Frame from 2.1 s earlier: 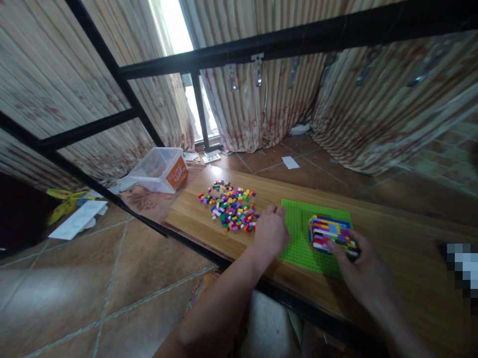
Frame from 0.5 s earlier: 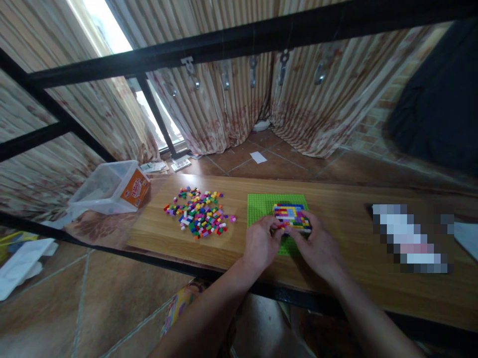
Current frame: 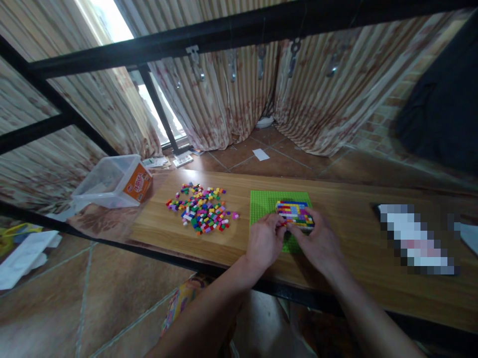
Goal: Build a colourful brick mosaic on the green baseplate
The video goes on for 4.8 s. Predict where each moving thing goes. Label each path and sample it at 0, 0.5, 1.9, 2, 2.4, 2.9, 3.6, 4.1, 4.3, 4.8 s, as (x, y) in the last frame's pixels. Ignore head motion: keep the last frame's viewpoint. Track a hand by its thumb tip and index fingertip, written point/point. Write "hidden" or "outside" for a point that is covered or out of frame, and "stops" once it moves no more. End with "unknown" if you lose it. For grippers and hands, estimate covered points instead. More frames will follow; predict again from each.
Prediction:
small pink brick: hidden (228, 214) (237, 218) (237, 217) (240, 209) (277, 224) hidden hidden hidden hidden
left hand: (282, 228)/(286, 227) (269, 223)/(274, 218) (239, 219)/(239, 219) (239, 218)/(239, 219) (243, 213)/(246, 216) (279, 227)/(281, 230) (280, 227)/(280, 227) (280, 226)/(281, 223) (278, 228)/(281, 220) (279, 221)/(280, 212)
right hand: (290, 222)/(304, 209) (295, 220)/(304, 210) (295, 222)/(302, 211) (295, 222)/(302, 211) (295, 221)/(302, 211) (294, 221)/(302, 210) (286, 221)/(305, 209) (284, 221)/(306, 207) (287, 219)/(306, 208) (300, 210)/(301, 207)

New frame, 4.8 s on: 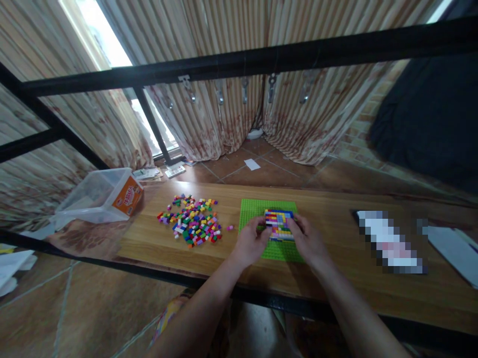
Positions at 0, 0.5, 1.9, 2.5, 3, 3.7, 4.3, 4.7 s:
pile of loose colourful bricks: (191, 220) (191, 220) (191, 220) (191, 220) (191, 220) (197, 229) stops
left hand: (269, 230)/(270, 221) (258, 224)/(262, 222) (270, 224)/(266, 210) (237, 237)/(230, 219) (161, 221)/(156, 213) (188, 202)/(197, 200) (181, 204)/(191, 200) (155, 217)/(165, 210)
right hand: (288, 219)/(290, 216) (298, 215)/(294, 215) (276, 215)/(268, 217) (279, 217)/(274, 217) (239, 221)/(238, 209) (192, 206)/(191, 204) (229, 207)/(225, 204) (223, 209)/(221, 207)

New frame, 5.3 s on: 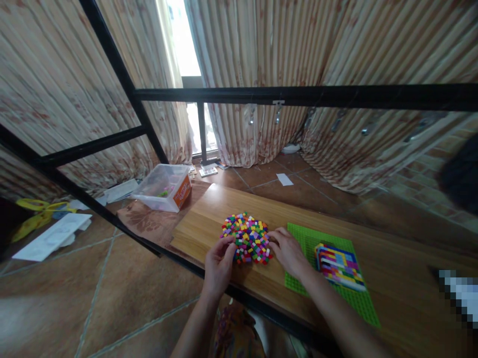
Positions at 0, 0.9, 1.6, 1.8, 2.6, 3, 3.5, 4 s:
small orange brick: hidden (266, 225) (290, 234) (317, 249) (333, 237) (321, 242) stops
left hand: (236, 244)/(236, 240) (236, 247)/(238, 246) (281, 244)/(280, 241) (321, 250)/(322, 254) (305, 234)/(314, 237) (314, 239)/(320, 236) (318, 241)/(324, 237) (317, 241)/(328, 241)
right hand: (269, 241)/(264, 240) (272, 228)/(262, 226) (288, 237)/(286, 236) (315, 253)/(311, 250) (338, 238)/(331, 238) (326, 243)/(321, 244) stops

